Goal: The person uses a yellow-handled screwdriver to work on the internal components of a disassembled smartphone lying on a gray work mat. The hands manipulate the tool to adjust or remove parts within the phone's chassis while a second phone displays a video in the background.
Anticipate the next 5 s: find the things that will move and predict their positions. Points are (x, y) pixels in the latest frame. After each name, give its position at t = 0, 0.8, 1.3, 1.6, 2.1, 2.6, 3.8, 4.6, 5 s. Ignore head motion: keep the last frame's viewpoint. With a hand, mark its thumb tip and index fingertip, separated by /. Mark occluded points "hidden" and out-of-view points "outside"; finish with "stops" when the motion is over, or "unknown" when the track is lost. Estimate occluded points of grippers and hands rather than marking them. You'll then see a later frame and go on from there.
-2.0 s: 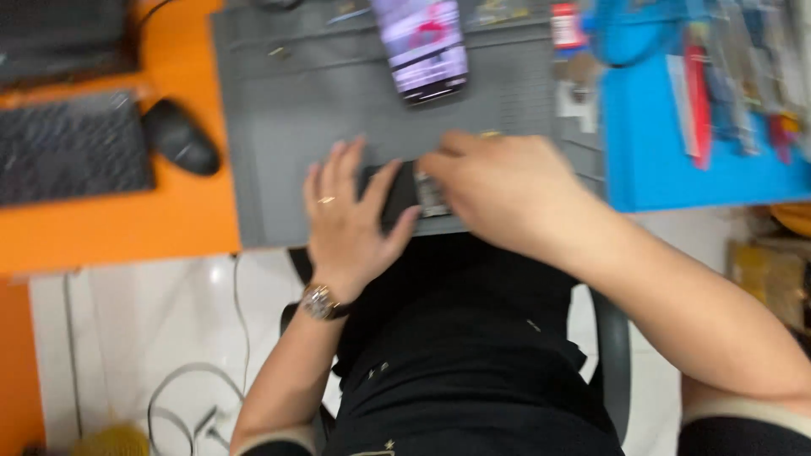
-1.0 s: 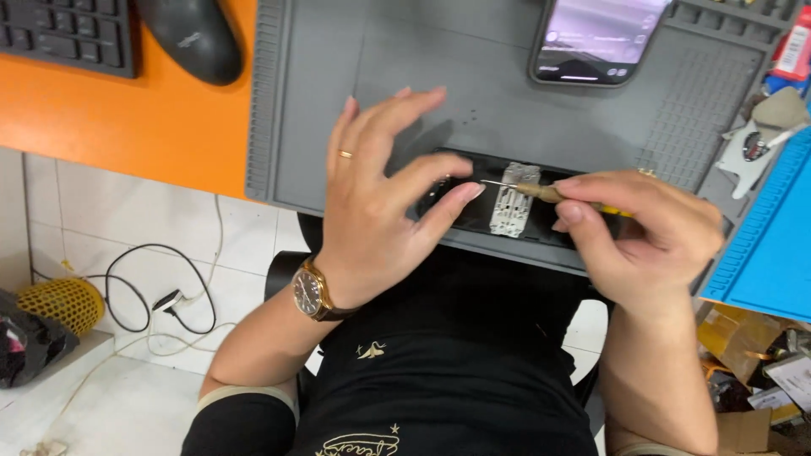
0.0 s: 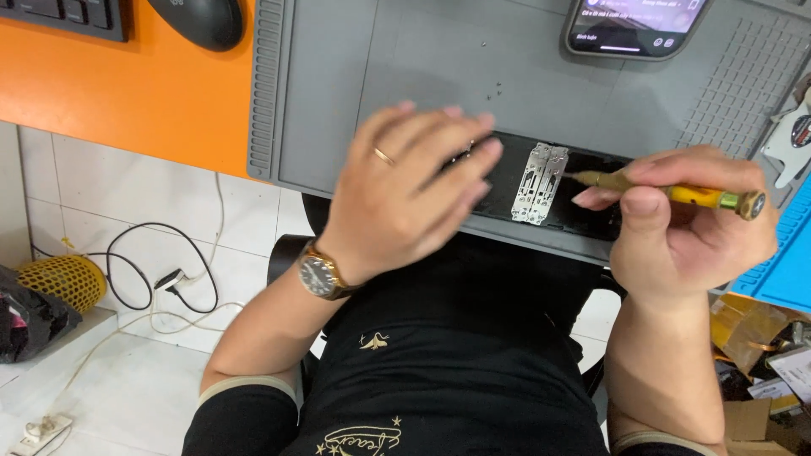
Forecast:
yellow-handled screwdriver: (661, 190) (620, 197) (611, 198) (608, 200) (602, 191) hidden (664, 223) (675, 227) (676, 248)
left hand: (476, 173)/(495, 140) (387, 221)/(441, 203) (386, 217)/(452, 201) (396, 219)/(450, 177) (465, 210)/(507, 175) (491, 198)/(506, 157) (475, 138)/(443, 156) (455, 103)/(473, 60) (526, 233)/(528, 188)
right hand: (641, 185)/(649, 171) (598, 193)/(608, 176) (588, 190)/(604, 175) (578, 191)/(598, 178) (565, 182)/(606, 152) (573, 199)/(560, 192) (650, 219)/(663, 217) (649, 207)/(683, 202) (655, 253)/(649, 221)

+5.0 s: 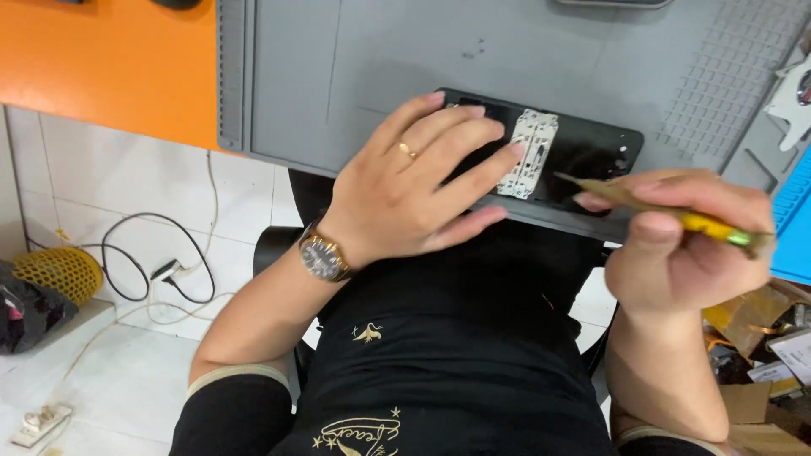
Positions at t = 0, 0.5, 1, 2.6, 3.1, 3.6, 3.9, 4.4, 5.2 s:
yellow-handled screwdriver: (672, 214) (605, 209) (582, 198) hidden (734, 46) (716, 71) (705, 78) (724, 61) (769, 78)
left hand: (512, 202)/(514, 153) (523, 209)/(515, 144) (518, 210)/(512, 149) (454, 59)/(451, 60) (462, 50)/(468, 32) (495, 164)/(487, 90) (487, 168)/(485, 106) (483, 164)/(488, 118) (404, 210)/(429, 204)
right hand: (648, 219)/(644, 187) (582, 202)/(596, 185) (549, 183)/(569, 127) unknown

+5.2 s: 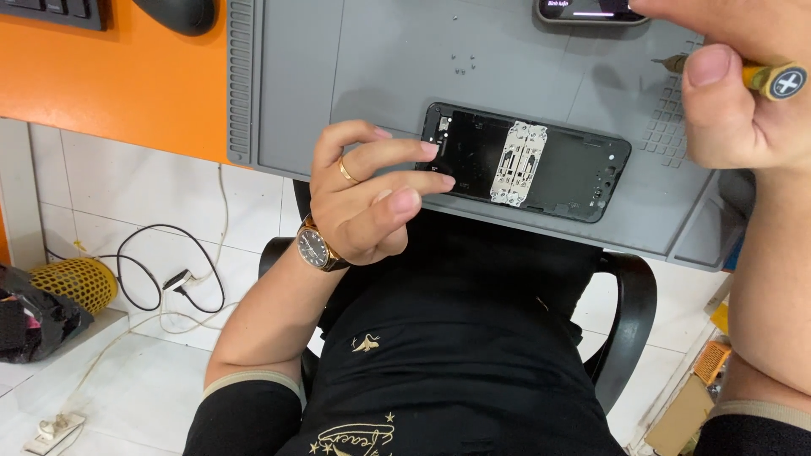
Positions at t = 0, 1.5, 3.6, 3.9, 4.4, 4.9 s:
yellow-handled screwdriver: (745, 75) (746, 56) (741, 12) (729, 16) (721, 23) (724, 9)
right hand: (704, 47)/(644, 2) (704, 21)/(721, 48) outside/(739, 42) outside/(719, 49) (676, 1)/(700, 42) outside/(727, 34)

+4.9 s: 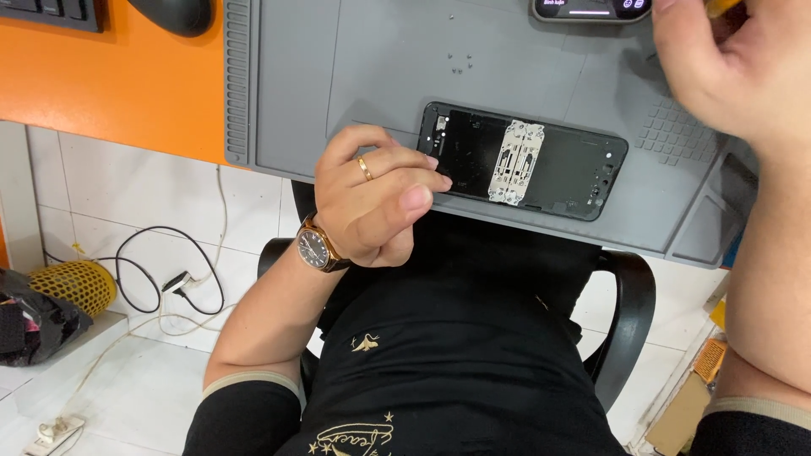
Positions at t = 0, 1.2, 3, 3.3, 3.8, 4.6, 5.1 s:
left hand: (395, 212)/(425, 198) (405, 209)/(433, 188) (468, 180)/(480, 146) (468, 177)/(480, 145) stops

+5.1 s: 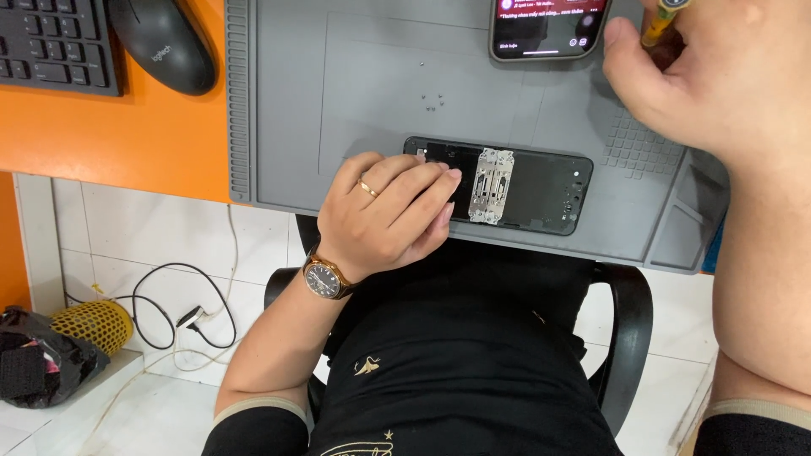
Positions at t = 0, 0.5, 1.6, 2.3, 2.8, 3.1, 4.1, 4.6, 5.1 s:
yellow-handled screwdriver: (656, 28) (656, 32) (706, 49) (693, 66) (676, 61) (674, 61) (677, 56) stops
right hand: (626, 26)/(664, 53) (628, 28)/(665, 58) (655, 2)/(675, 44) (672, 42)/(607, 13) (666, 49)/(675, 63) (662, 48)/(685, 61) (655, 40)/(707, 60) stops

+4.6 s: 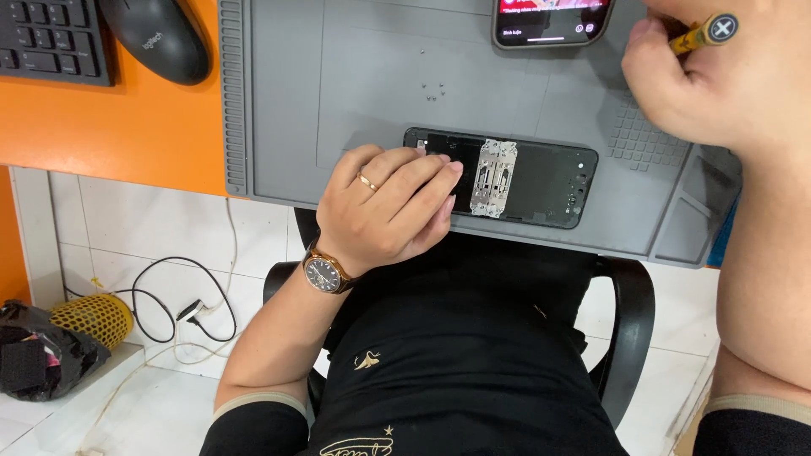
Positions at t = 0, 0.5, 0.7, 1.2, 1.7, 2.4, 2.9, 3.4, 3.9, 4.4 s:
yellow-handled screwdriver: (686, 42) (685, 40) (685, 39) (685, 38) (701, 111) (566, 237) (538, 253) (490, 225) stops
left hand: (444, 195)/(457, 166) (445, 195)/(457, 167) (445, 195)/(458, 166) (435, 205)/(455, 167) (423, 231)/(447, 171) (418, 182)/(441, 172) (417, 183)/(445, 169) (412, 193)/(432, 180) (412, 193)/(431, 180) (446, 197)/(435, 193)
right hand: (664, 24)/(717, 50) (661, 23)/(712, 51) (658, 23)/(708, 52) (660, 28)/(700, 61) (617, 100)/(631, 66) (538, 237)/(536, 215) (494, 239)/(510, 227) (474, 226)/(519, 233) (503, 232)/(497, 225) (501, 234)/(509, 230)

